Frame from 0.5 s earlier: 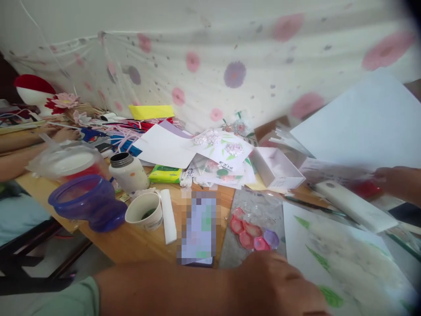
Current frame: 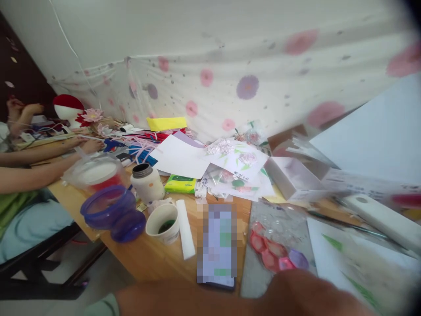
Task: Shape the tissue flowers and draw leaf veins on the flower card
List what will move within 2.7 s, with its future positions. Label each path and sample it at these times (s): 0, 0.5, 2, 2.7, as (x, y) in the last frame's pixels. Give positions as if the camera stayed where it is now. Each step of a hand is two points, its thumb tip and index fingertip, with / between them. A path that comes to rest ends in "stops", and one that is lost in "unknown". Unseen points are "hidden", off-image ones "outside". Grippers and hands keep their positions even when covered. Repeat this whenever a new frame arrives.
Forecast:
red paint bottle: hidden outside outside (262, 236)

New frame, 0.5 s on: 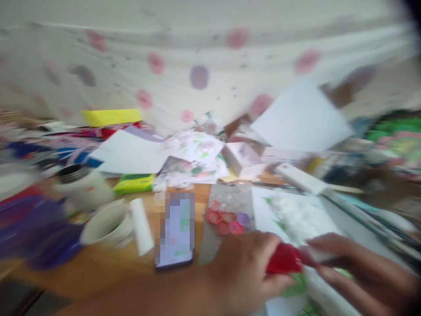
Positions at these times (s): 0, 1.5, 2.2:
red paint bottle: (283, 260) (278, 264) (221, 210)
red-stained bottle cap: (314, 255) (348, 270) (383, 272)
left hand: (297, 289)/(284, 256) (309, 301)/(277, 275) (227, 215)/(229, 209)
right hand: (319, 273)/(306, 249) (347, 285)/(341, 268) (382, 283)/(375, 261)

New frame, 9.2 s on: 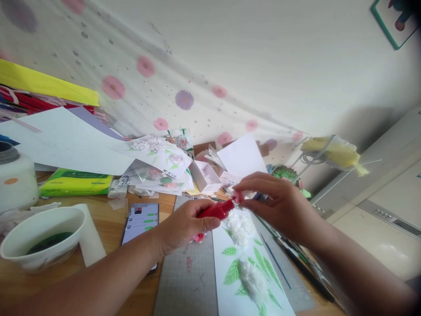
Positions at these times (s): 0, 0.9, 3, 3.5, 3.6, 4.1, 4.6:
red paint bottle: (216, 212) (215, 212) (244, 185) stops
yellow paint bottle: (251, 190) (251, 190) (251, 190) (251, 190) (251, 190) (261, 173) (210, 258)
yellow-stained bottle cap: hidden hidden hidden hidden hidden (269, 169) (246, 250)
right hand: (239, 202)/(232, 194) (243, 208)/(234, 202) (246, 180)/(246, 178) unknown

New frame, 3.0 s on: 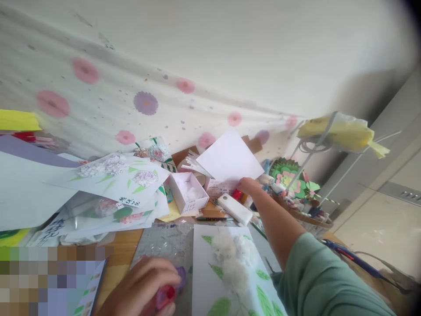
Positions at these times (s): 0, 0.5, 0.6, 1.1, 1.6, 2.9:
yellow paint bottle: (244, 198) (244, 198) (244, 198) (252, 178) outside (163, 288)
yellow-stained bottle cap: hidden hidden hidden (262, 171) outside (273, 297)

